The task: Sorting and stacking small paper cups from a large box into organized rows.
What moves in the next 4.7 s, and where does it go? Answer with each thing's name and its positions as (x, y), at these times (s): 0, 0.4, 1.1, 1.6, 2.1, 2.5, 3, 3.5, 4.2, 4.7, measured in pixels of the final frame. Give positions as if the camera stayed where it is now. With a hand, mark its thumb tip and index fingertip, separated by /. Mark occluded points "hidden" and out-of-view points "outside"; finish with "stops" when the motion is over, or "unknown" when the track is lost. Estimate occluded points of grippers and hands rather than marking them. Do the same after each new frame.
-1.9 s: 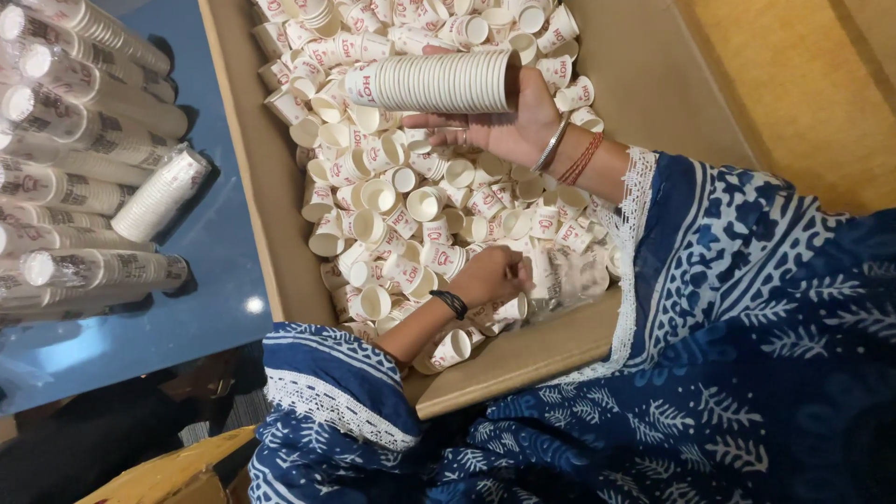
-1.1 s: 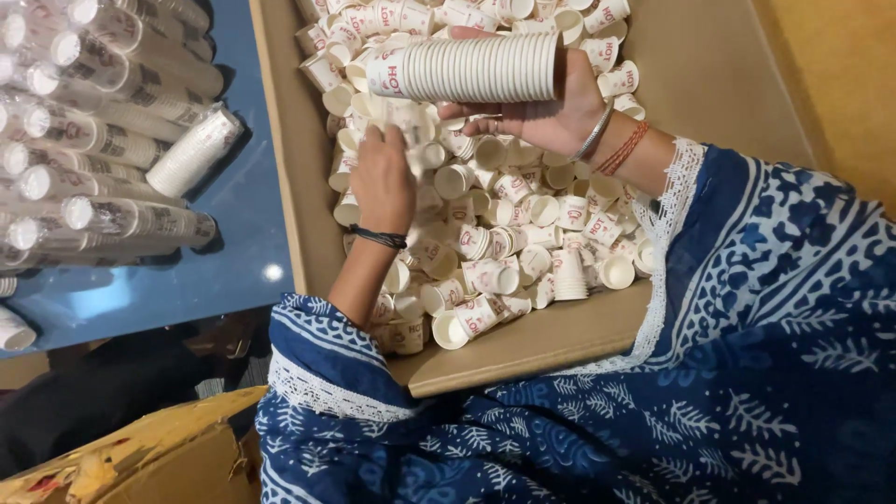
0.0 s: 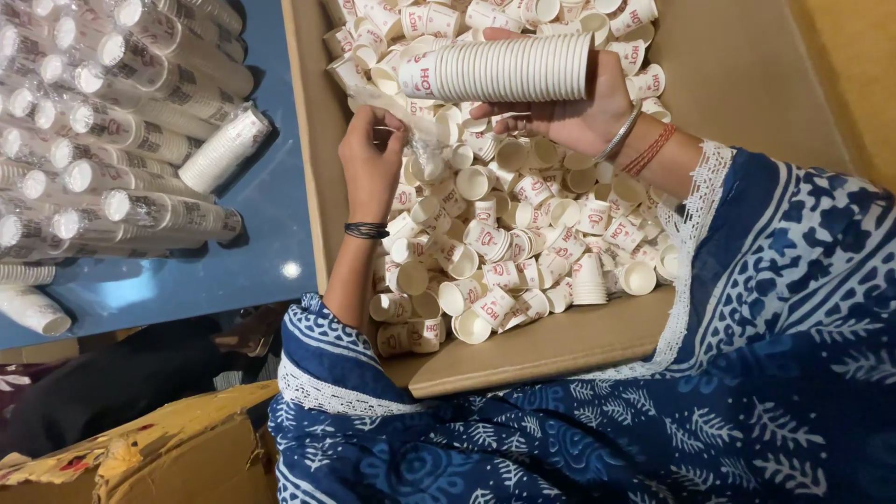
tall stack of white paper cups: (496, 69) (491, 101) (493, 84) (478, 89) (472, 102) (474, 94) (464, 125) (462, 132) (466, 134) (528, 164)
clear plastic sleeve: (409, 123) (394, 120) (381, 100) (380, 92) (387, 88) (371, 86) (383, 56) (403, 44) (448, 123) (510, 159)
left hand: (405, 130)/(391, 127) (387, 122)/(386, 115) (395, 128)/(353, 74) (372, 134)/(353, 74) (374, 114)/(347, 76) (373, 102)/(372, 104) (369, 102)/(377, 100) (380, 104)/(390, 107) (512, 185)/(515, 178) (406, 132)/(427, 135)
right hand: (566, 35)/(484, 40) (589, 52)/(472, 67) (554, 58)/(483, 59) (539, 67)/(469, 63) (523, 80)/(458, 77) (533, 66)/(466, 63) (497, 136)/(464, 84) (504, 170)/(459, 93) (525, 150)/(547, 155) (519, 120)/(512, 103)

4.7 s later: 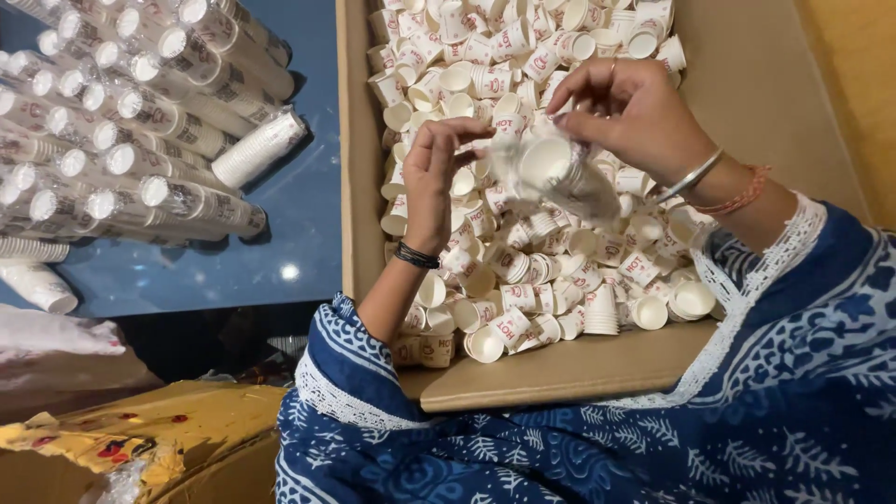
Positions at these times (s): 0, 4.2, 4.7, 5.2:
tall stack of white paper cups: (563, 174) (152, 228) stops
clear plastic sleeve: (546, 168) (152, 228) stops
left hand: (446, 133)/(464, 137) outside unknown

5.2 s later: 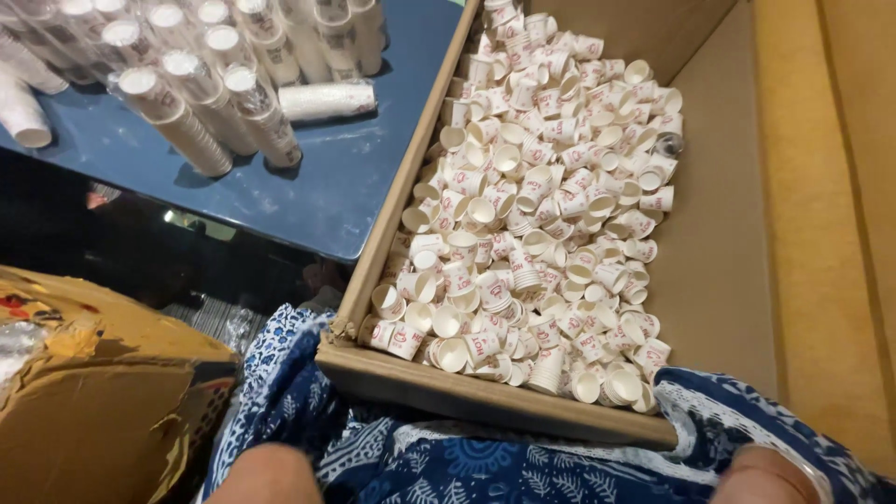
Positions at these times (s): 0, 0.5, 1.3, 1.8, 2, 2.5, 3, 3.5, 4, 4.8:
stack of white paper cups: hidden hidden (552, 248) hidden hidden hidden hidden hidden (572, 258) (558, 253)
left hand: outside/(406, 471) (555, 252)/(564, 234) (544, 276)/(539, 233) (535, 266)/(542, 240) (536, 260)/(539, 230) (540, 250)/(542, 224) (516, 269)/(514, 248) (496, 285)/(501, 263) (568, 291)/(578, 247) (552, 279)/(555, 234)

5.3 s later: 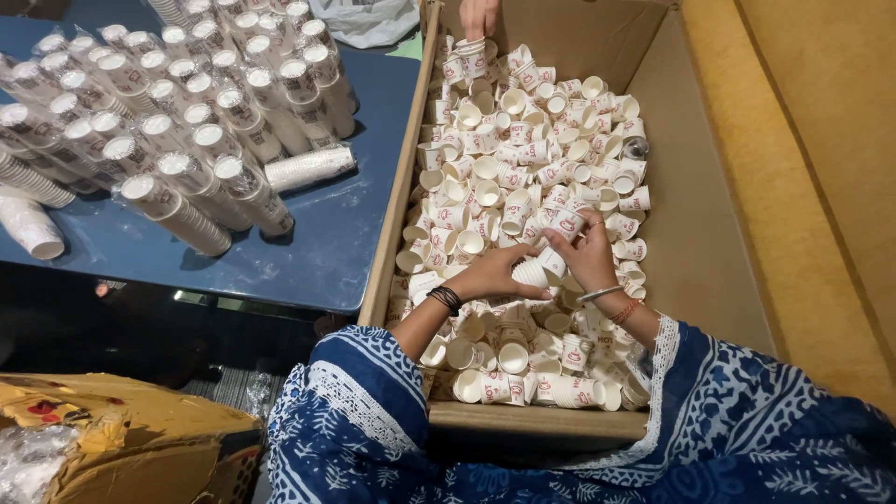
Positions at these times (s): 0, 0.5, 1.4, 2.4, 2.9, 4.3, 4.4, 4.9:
stack of white paper cups: (531, 274) (545, 292) (536, 277) (538, 290) (553, 327) (554, 292) (553, 298) (555, 300)
small white paper cup: hidden hidden hidden hidden hidden (583, 317) (579, 336) (565, 291)
left hand: (543, 298)/(536, 255) (541, 316)/(544, 264) (548, 293)/(527, 267) (554, 301)/(538, 270) (558, 345)/(556, 309) (545, 324)/(541, 271) (547, 327)/(550, 267) (545, 328)/(558, 270)
right hand: (550, 234)/(569, 217) (541, 255)/(530, 266) (560, 262)/(558, 281) (586, 291)/(586, 276) (626, 352)/(628, 350) (578, 296)/(575, 307) (572, 307)/(572, 319) (589, 280)/(580, 280)

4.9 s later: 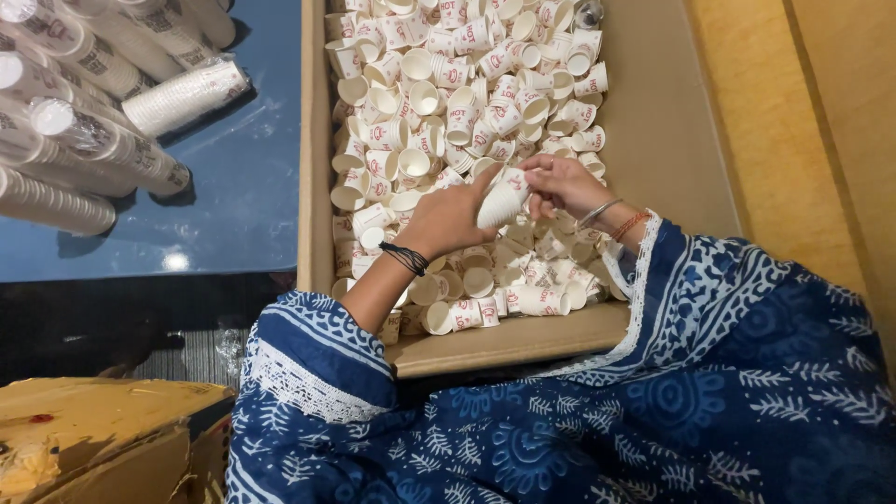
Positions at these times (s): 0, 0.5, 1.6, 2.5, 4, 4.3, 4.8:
stack of white paper cups: (501, 199) (490, 206) (483, 193) (484, 161) (543, 62) (547, 66) (527, 89)
clear plastic sleeve: hidden hidden hidden hidden (483, 127) (492, 136) (487, 146)
left hand: (493, 235)/(500, 165) (483, 237)/(496, 178) (468, 228)/(482, 163) (477, 206)/(483, 130) (460, 157)/(459, 150) stops
right hand: (536, 169)/(526, 169) (546, 242)/(546, 243) (538, 241)/(531, 241) (533, 135)/(521, 129) (606, 31)/(533, 48) (615, 29)/(540, 48) (581, 63)/(514, 80)

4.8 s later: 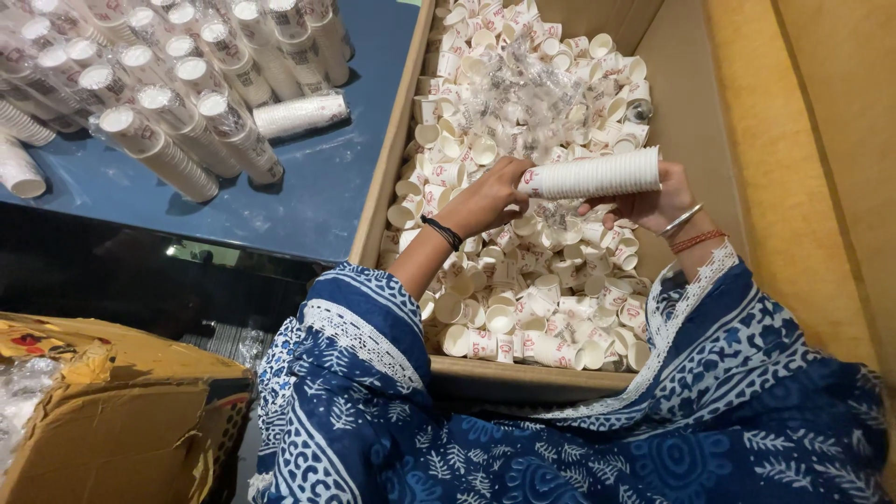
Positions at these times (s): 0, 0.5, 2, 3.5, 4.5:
stack of white paper cups: (591, 175) (587, 198) (550, 259) (535, 219) (553, 181)
clear plastic sleeve: (549, 214) (518, 242) (547, 259) (535, 219) (553, 181)
left hand: (519, 217)/(522, 210) (532, 234)/(536, 224) (552, 228)/(552, 222) (550, 231)/(551, 171) (543, 204)/(553, 153)
right hand: (638, 162)/(581, 168) (617, 176)/(586, 192) (593, 177)/(580, 192) (572, 194)/(569, 165) (592, 164)/(585, 154)

